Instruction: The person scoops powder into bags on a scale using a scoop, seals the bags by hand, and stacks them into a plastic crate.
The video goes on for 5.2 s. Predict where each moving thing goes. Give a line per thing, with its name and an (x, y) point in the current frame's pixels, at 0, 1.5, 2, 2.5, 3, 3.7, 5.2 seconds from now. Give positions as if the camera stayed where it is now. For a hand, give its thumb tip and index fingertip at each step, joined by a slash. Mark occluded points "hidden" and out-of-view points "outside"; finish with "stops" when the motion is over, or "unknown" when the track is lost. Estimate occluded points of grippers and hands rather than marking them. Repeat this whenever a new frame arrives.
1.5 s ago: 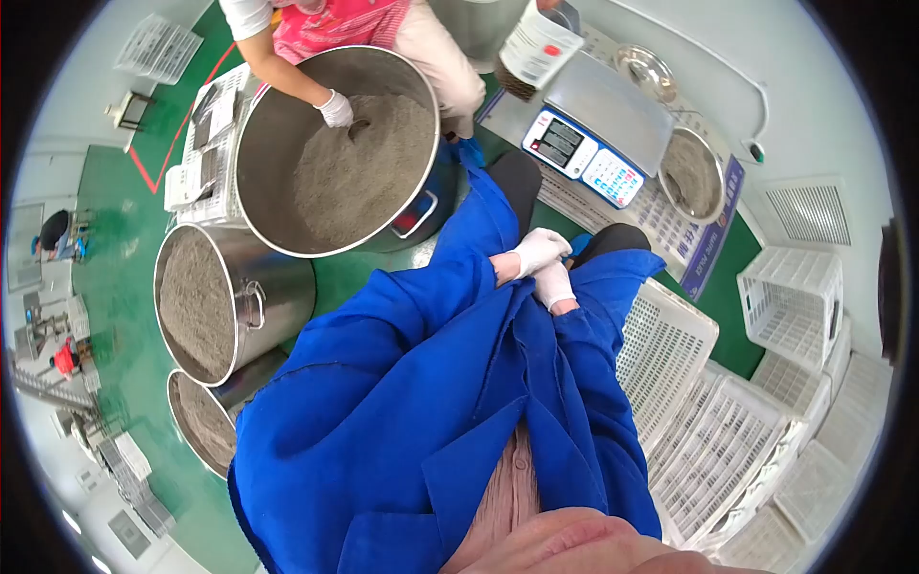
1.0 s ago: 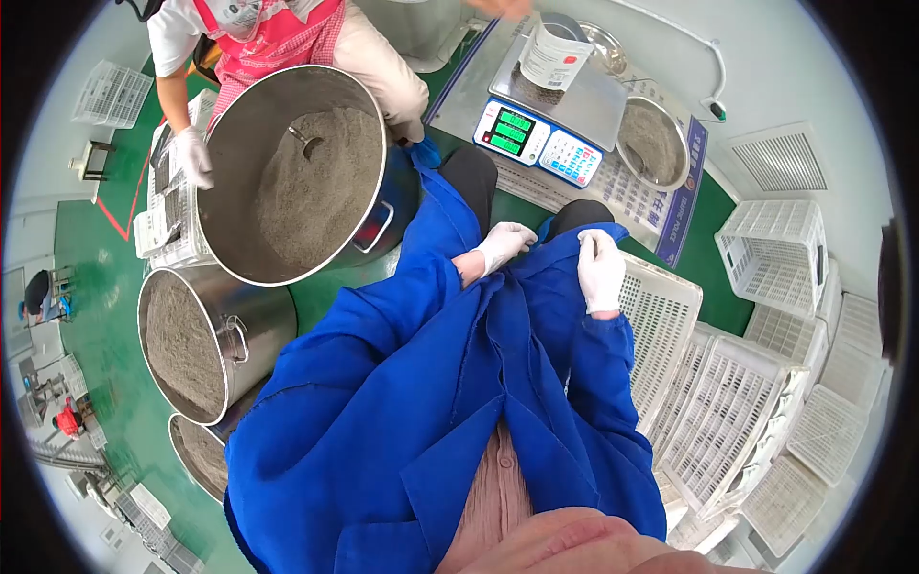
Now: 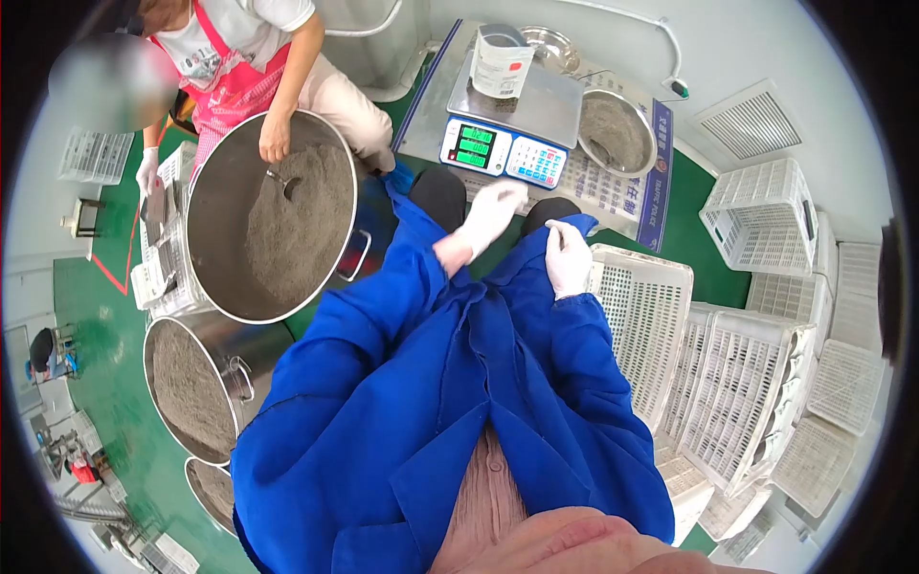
metal scoop: (603, 151) (634, 119) (538, 8) (507, 31) (566, 48) (613, 149) (610, 162)
white printed stand-up pouch: (500, 67) (500, 67) (500, 67) (500, 67) (500, 67) (500, 67) (610, 251)
left hand: (520, 195)/(525, 196) (519, 228)/(527, 233) (519, 225)/(525, 230) (518, 220)/(526, 224) (517, 222)/(527, 226) (517, 224)/(526, 227) (600, 264)/(608, 258)
right hand: (555, 229)/(553, 223) (654, 120)/(652, 114) outside (530, 3)/(522, 14) (617, 36)/(601, 36) (621, 152)/(618, 149) (708, 247)/(717, 232)

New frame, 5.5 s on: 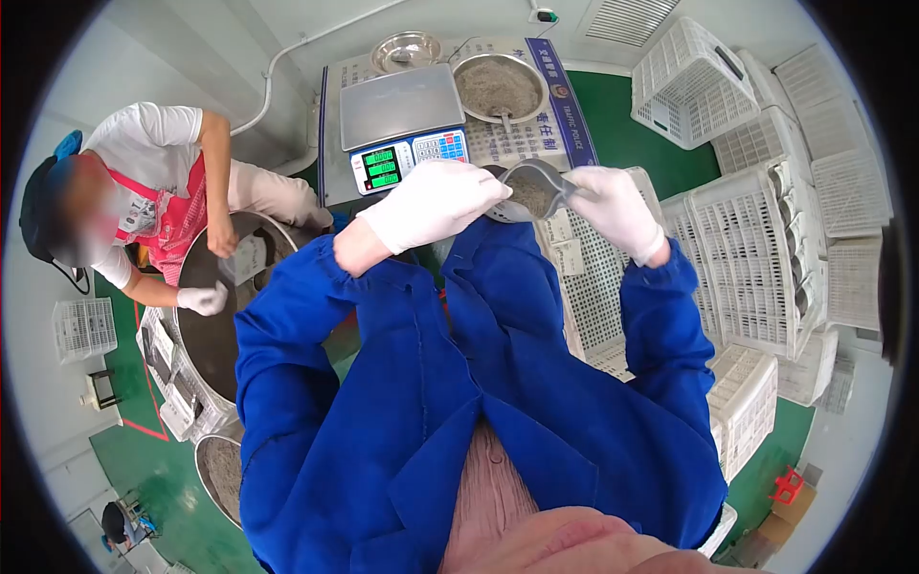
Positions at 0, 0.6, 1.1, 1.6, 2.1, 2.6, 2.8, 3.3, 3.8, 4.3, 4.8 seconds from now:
white printed stand-up pouch: (526, 192) (516, 207) (512, 209) (525, 197) (605, 203) (611, 267) (580, 271) (591, 263) (576, 273) (567, 281) (567, 281)
left hand: (492, 202)/(505, 190) (480, 208)/(485, 193) (494, 211)/(504, 198) (501, 188)/(506, 176) (496, 153)/(496, 149) (535, 222)/(528, 242) (535, 215)/(529, 240) (527, 206)/(529, 224) (527, 210)/(535, 221) (521, 198)/(528, 220) (507, 202)/(515, 228)
right hand: (566, 202)/(561, 186) (559, 205)/(557, 194) (534, 210)/(523, 198) (569, 198)/(570, 191) (653, 210)/(650, 202) (634, 268)/(629, 272) (599, 295)/(606, 304) (574, 282)/(589, 278) (561, 284)/(575, 274) (545, 291)/(549, 296) (561, 277)/(559, 283)

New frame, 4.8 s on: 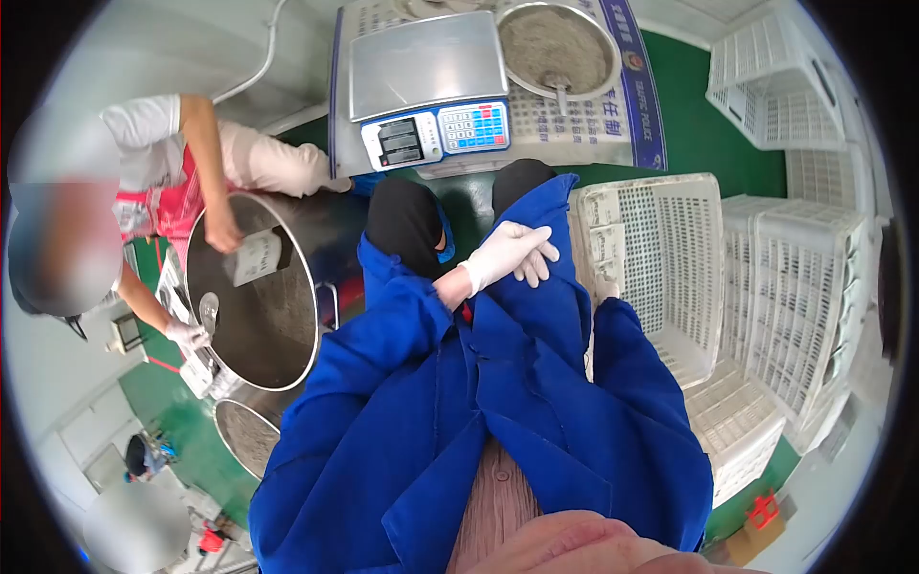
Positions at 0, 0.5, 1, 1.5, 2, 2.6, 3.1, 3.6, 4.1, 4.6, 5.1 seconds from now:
metal scoop: (559, 86) (559, 86) (559, 86) (559, 86) (551, 82) (580, 79) (578, 19) (327, 11) (397, 2) (558, 54) hidden
left hand: (548, 228)/(552, 260) (483, 233)/(491, 259) (482, 227)/(491, 251) (482, 222)/(491, 245) (484, 216)/(489, 239) (486, 214)/(491, 237) (490, 218)/(496, 241) (479, 219)/(488, 239) (484, 217)/(493, 237) (489, 217)/(496, 237) (461, 184)/(475, 197)
right hand: (599, 273)/(595, 277) (597, 265)/(601, 270) (613, 241)/(619, 236) (555, 123)/(570, 84) (551, 92)/(549, 77) (602, 74)/(596, 72) (628, 15)/(602, 15) outside outside (572, 33)/(570, 39) (535, 89)/(523, 62)

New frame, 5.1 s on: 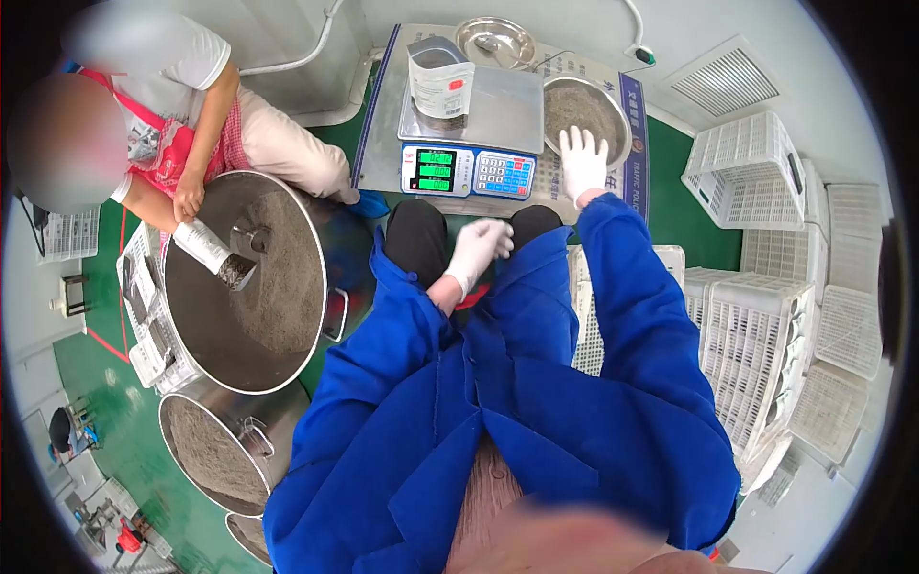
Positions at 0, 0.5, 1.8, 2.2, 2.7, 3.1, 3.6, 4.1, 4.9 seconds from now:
white printed stand-up pouch: (439, 83) (431, 72) (602, 296) (609, 312) (608, 331) (614, 333) (648, 368) (686, 360) (587, 360)
left hand: (501, 222)/(510, 236) (491, 78)/(458, 47) (587, 331)/(599, 325) (599, 324)/(626, 287) (582, 327)/(601, 321) (583, 328)/(595, 324) (639, 347)/(651, 342) (600, 304)/(599, 299) (574, 317)/(559, 340)
right hand: (570, 156)/(567, 131) (560, 159)/(547, 131) (648, 310)/(642, 294) (642, 334)/(644, 320) (638, 346)/(639, 327) (646, 343)/(647, 334) (654, 357)/(668, 360) (696, 375)/(694, 366) (583, 369)/(580, 374)

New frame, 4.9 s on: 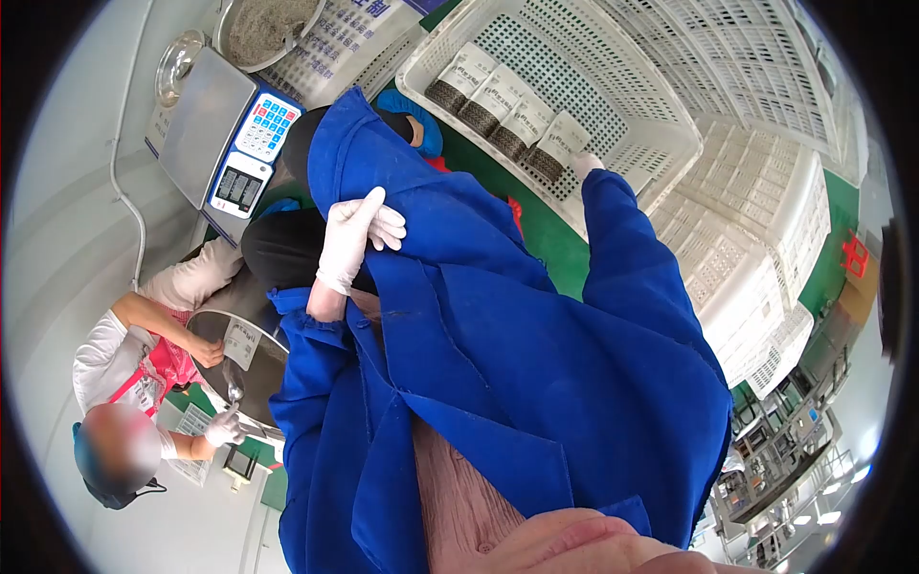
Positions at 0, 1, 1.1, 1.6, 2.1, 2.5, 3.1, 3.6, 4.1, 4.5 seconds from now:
metal scoop: (292, 34) (292, 34) (292, 34) (292, 34) (292, 34) (292, 34) (292, 34) (265, 32) (79, 136) (103, 213)
left hand: (377, 188)/(396, 219) (399, 168)/(412, 189) (401, 167)/(413, 186) (392, 165)/(404, 199) (362, 181)/(387, 212) (323, 212)/(357, 233) (309, 213)/(340, 233) (313, 206)/(343, 229) (310, 213)/(340, 234) (304, 215)/(337, 234)
right hand: (568, 154)/(574, 160) (543, 155)/(557, 146) (543, 154)/(557, 147) (517, 154)/(532, 151) (513, 97)/(514, 88) (336, 52)/(330, 9) (287, 61)/(272, 32) (250, 35)/(243, 31) unknown

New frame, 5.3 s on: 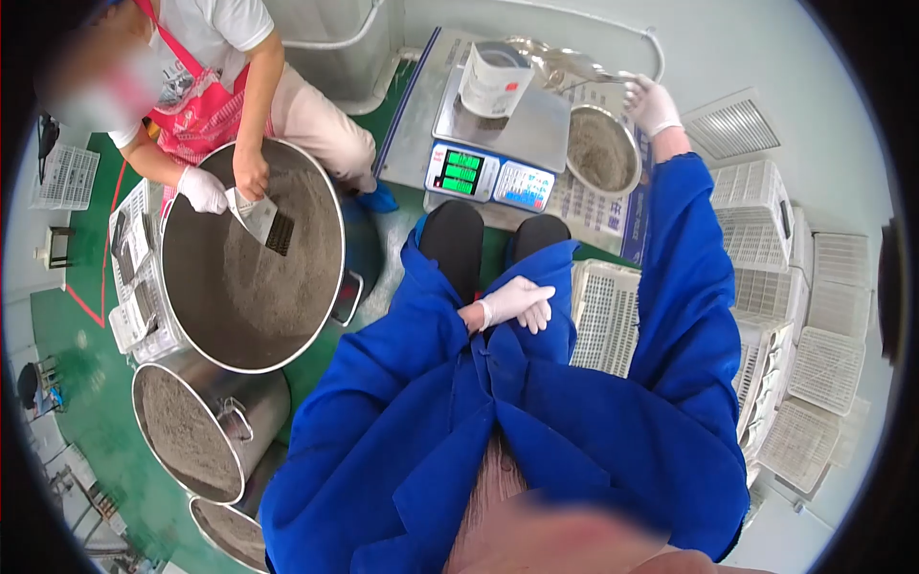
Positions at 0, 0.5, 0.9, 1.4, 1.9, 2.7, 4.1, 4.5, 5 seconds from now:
metal scoop: (586, 70) (602, 170) stops
white printed stand-up pouch: (492, 83) (492, 83) (497, 77) (619, 237) (622, 293) (600, 310) (643, 339) (633, 378) (548, 391)
left hand: (554, 289)/(547, 317) (559, 155)/(543, 126) (546, 91)/(521, 93) (621, 267)/(612, 257) (626, 327)/(629, 323) (600, 314)/(608, 302) (663, 320)/(669, 318) (607, 309)/(601, 315) (587, 330)/(574, 352)
right hand: (638, 75)/(621, 73) (609, 170)/(610, 166) (628, 202)/(636, 210) (672, 322)/(653, 286) (678, 334)/(686, 302) (654, 339)/(656, 327) (688, 374)/(695, 369) (655, 393)/(651, 386) (564, 406)/(560, 411)

